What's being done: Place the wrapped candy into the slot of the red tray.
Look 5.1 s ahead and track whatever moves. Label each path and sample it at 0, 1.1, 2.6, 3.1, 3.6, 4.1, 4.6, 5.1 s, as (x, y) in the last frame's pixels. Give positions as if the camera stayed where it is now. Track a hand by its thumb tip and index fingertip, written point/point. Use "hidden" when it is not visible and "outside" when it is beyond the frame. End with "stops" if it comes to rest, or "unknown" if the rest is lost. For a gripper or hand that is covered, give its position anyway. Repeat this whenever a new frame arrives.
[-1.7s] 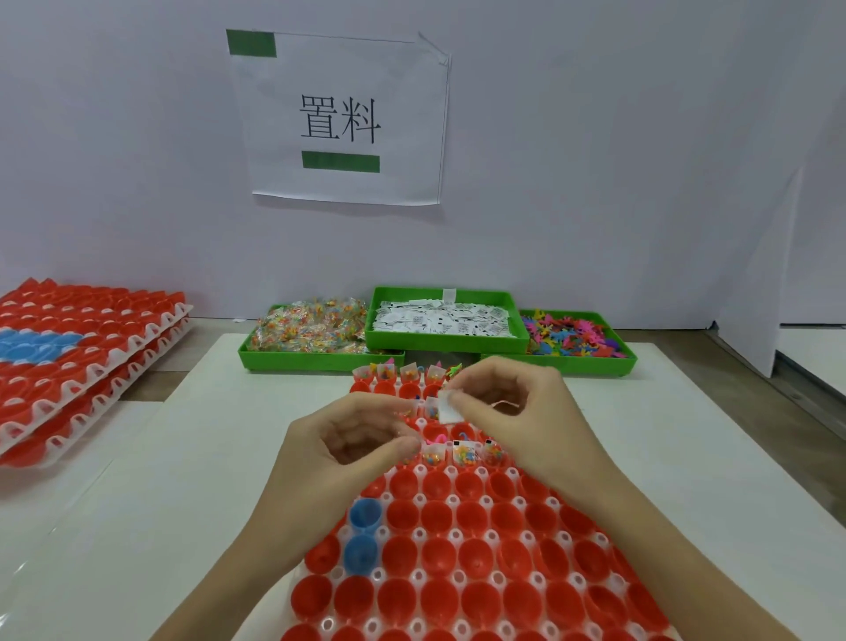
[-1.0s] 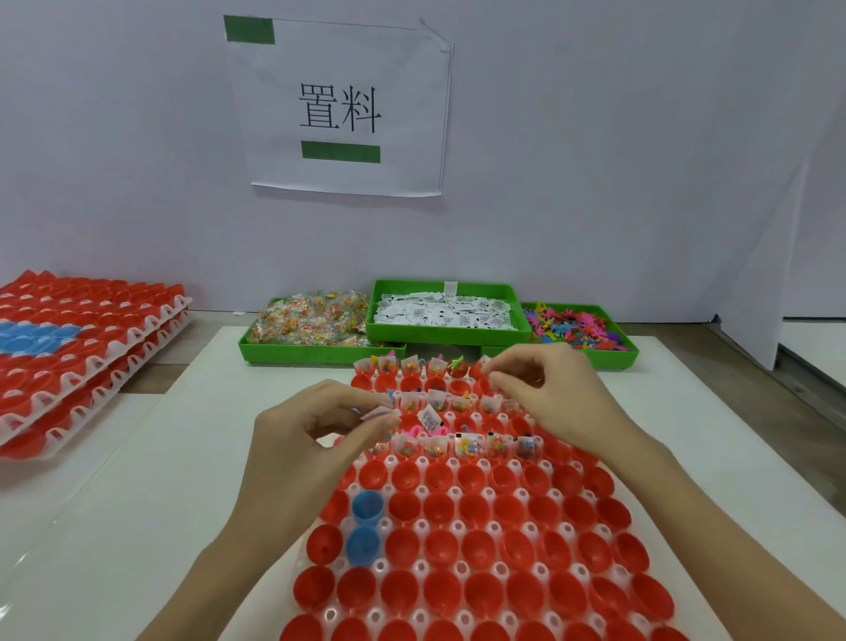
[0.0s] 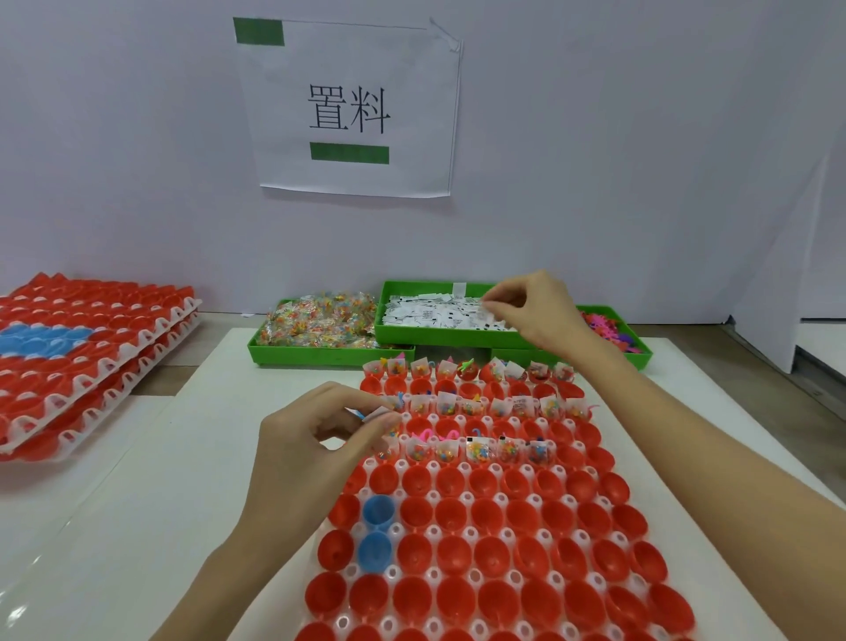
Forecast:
clear-wrapped candy: (378, 419) (382, 422) (472, 466) (531, 397) (574, 426) (573, 448) (575, 451) (578, 454)
small white paper slip: (377, 414) (379, 419) (468, 458) (528, 379) (574, 413) (575, 439) hidden hidden
small blue plastic toy: hidden hidden (458, 442) (530, 386) (570, 406) hidden hidden hidden
left hand: (391, 421)/(390, 409) (397, 430)/(396, 414) (461, 465)/(459, 450) (537, 405)/(527, 367) (585, 422)/(569, 410) (570, 439)/(574, 426) (572, 443)/(573, 442) (585, 445)/(572, 443)
right hand: (485, 305)/(481, 301) (576, 325)/(576, 320) (470, 444)/(468, 441) (545, 388)/(536, 385) (588, 436)/(576, 416) (584, 458)/(575, 439) (581, 450)/(571, 438) (588, 444)/(567, 433)

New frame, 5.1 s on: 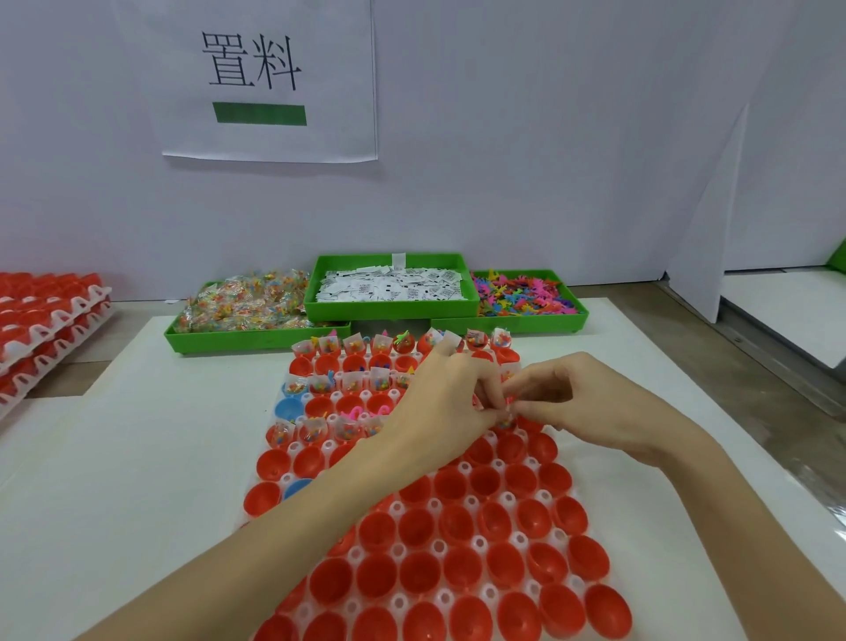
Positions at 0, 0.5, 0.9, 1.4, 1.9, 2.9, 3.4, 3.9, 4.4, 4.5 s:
small blue plastic toy: hidden hidden (497, 404) (501, 405) (508, 385) hidden hidden hidden hidden hidden
left hand: (512, 408)/(500, 408) (499, 409)/(509, 405) (497, 389)/(505, 383) (497, 385)/(505, 378) (510, 410)/(508, 406) (512, 416)/(511, 414) (510, 405)/(509, 407) (506, 386)/(508, 379) (262, 319)/(265, 320) (261, 320)/(266, 321)
right hand: (516, 407)/(495, 398) (514, 426)/(505, 415) (509, 424)/(496, 421) (522, 387)/(509, 385) (516, 378)/(503, 373) (513, 404)/(502, 413) (514, 406)/(498, 407) (521, 378)/(498, 378) (500, 373)/(478, 378) (496, 364)/(474, 367)

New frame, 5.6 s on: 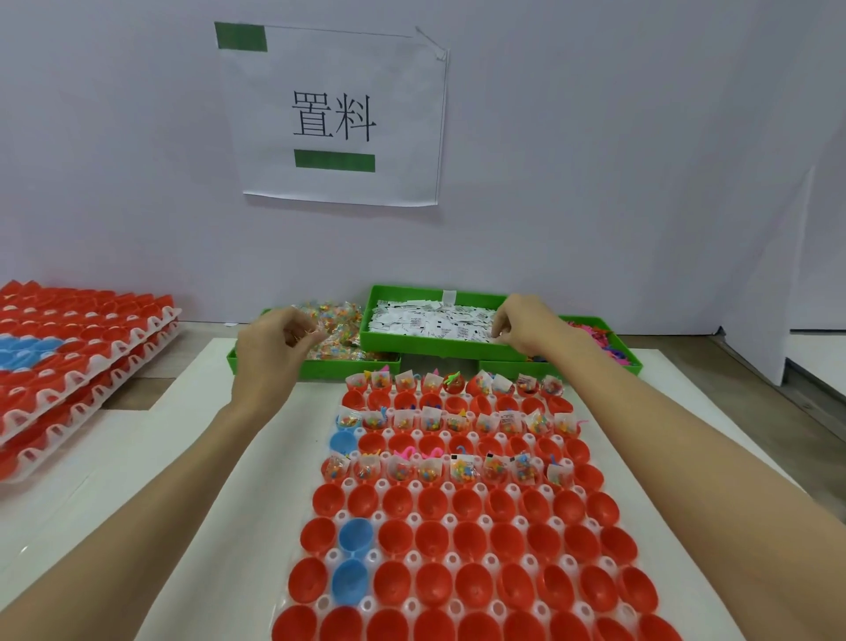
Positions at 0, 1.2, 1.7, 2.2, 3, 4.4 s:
clear-wrapped candy: (321, 326) (348, 350) (356, 347) (432, 427) (427, 433) (421, 433)
small white paper slip: hidden (502, 319) (509, 321) (490, 417) (418, 437) (414, 436)
left hand: (323, 334)/(314, 332) (345, 348)/(338, 341) (354, 342)/(352, 329) (428, 439)/(423, 431) (424, 449)/(426, 426) (421, 453)/(425, 426)
right hand: (502, 336)/(495, 336) (500, 315)/(502, 313) (519, 315)/(517, 309) (503, 411)/(489, 397) (566, 331)/(546, 329) (542, 342)/(523, 331)

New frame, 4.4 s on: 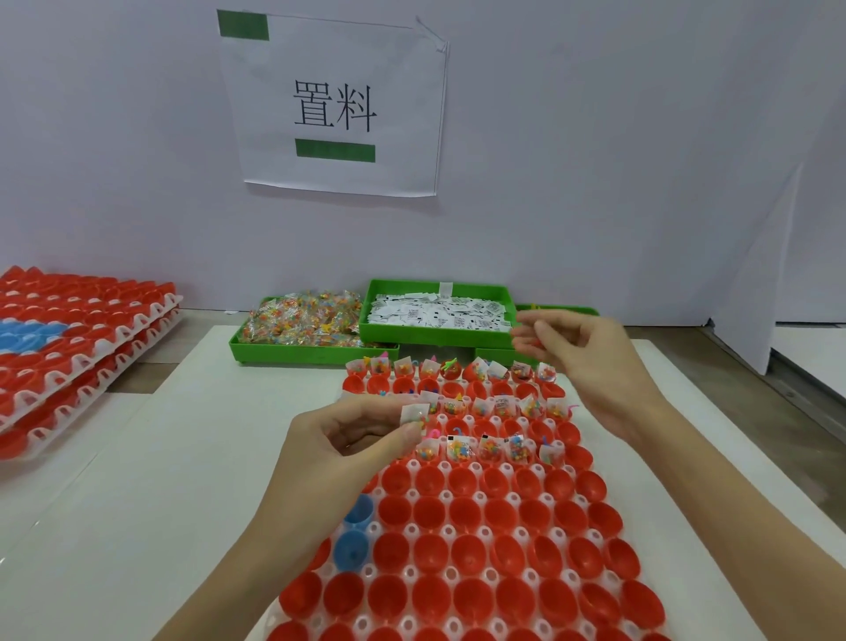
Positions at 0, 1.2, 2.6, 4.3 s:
clear-wrapped candy: (420, 411) (550, 402) (579, 456) (582, 455)
small white paper slip: (414, 414) (555, 397) hidden hidden
small pink plastic toy: hidden (552, 393) hidden (576, 411)
left hand: (420, 429)/(424, 404) (551, 415)/(540, 400) (585, 445)/(583, 439) (538, 426)/(579, 450)
right hand: (536, 328)/(518, 319) (563, 409)/(553, 392) (590, 466)/(575, 454) (587, 433)/(579, 449)

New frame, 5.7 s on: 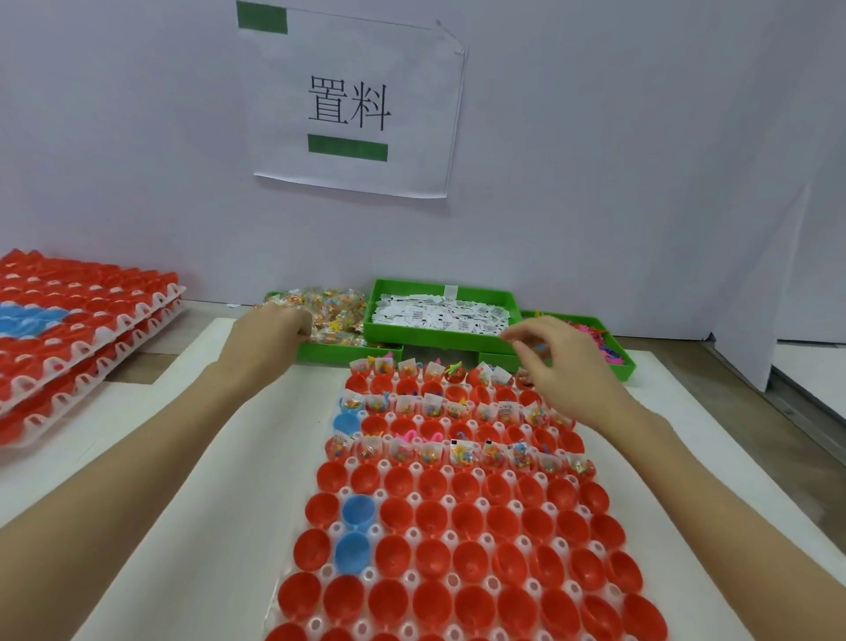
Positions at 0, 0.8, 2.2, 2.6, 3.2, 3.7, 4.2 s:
clear-wrapped candy: hidden (358, 362) (455, 409) (432, 392) (406, 379) (413, 383) (430, 397)
small white paper slip: hidden (490, 328) (451, 401) (428, 387) (405, 373) (410, 377) (433, 388)
small pink plastic toy: hidden hidden hidden hidden (545, 348) (560, 311) (428, 372)
left hand: (290, 331)/(300, 336) (350, 357)/(354, 354) (446, 418)/(445, 397) (422, 403)/(425, 389) (394, 384)/(400, 371) (407, 390)/(409, 373) (423, 394)/(421, 378)
right hand: (515, 344)/(499, 337) (492, 330)/(495, 332) (463, 405)/(459, 388) (551, 360)/(535, 355) (561, 352)/(546, 351) (562, 317)/(563, 319) (443, 391)/(439, 376)

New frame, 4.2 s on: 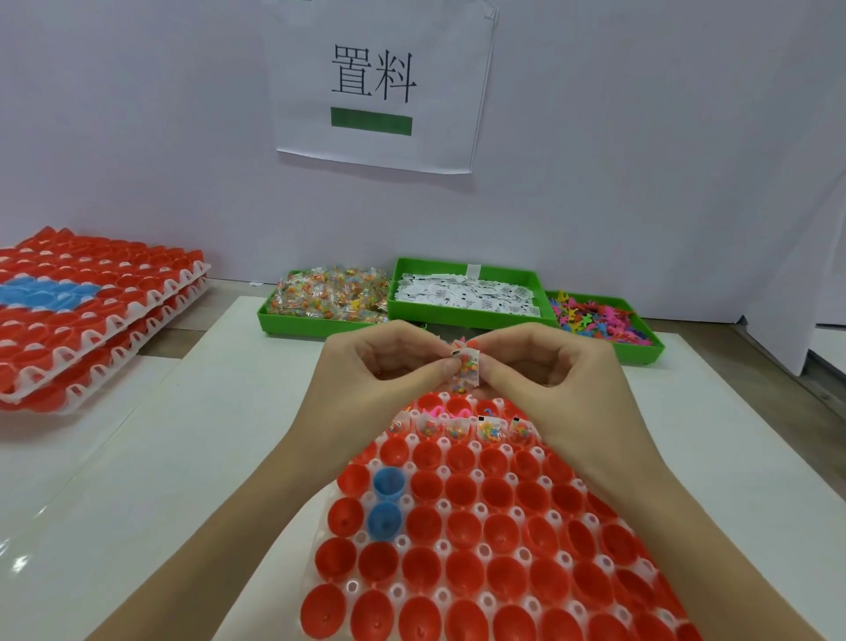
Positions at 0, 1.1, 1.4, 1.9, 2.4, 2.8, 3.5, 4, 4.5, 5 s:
clear-wrapped candy: (465, 369) (354, 465) (359, 466) (350, 473) stops
small white paper slip: (468, 359) (355, 459) (359, 461) (352, 468) hidden hidden (356, 470) stops
clear-wrapped candy: hidden hidden hidden hidden hidden hidden hidden (333, 304) (357, 345) (378, 349)
left hand: (457, 367)/(454, 351) (357, 473)/(364, 440) (357, 474)/(360, 449) (346, 476)/(352, 464) (341, 476)/(355, 468) (354, 481)/(352, 464) (322, 292)/(343, 282) (315, 300)/(320, 309) (354, 344)/(354, 344) (369, 351)/(378, 351)
right hand: (476, 364)/(472, 349) (356, 465)/(350, 448) (353, 468)/(355, 450) (367, 476)/(357, 459) (353, 472)/(349, 468) (354, 469)/(359, 467) (515, 345)/(488, 357) (551, 338)/(523, 346) (551, 322)/(521, 310) (521, 309)/(515, 298)

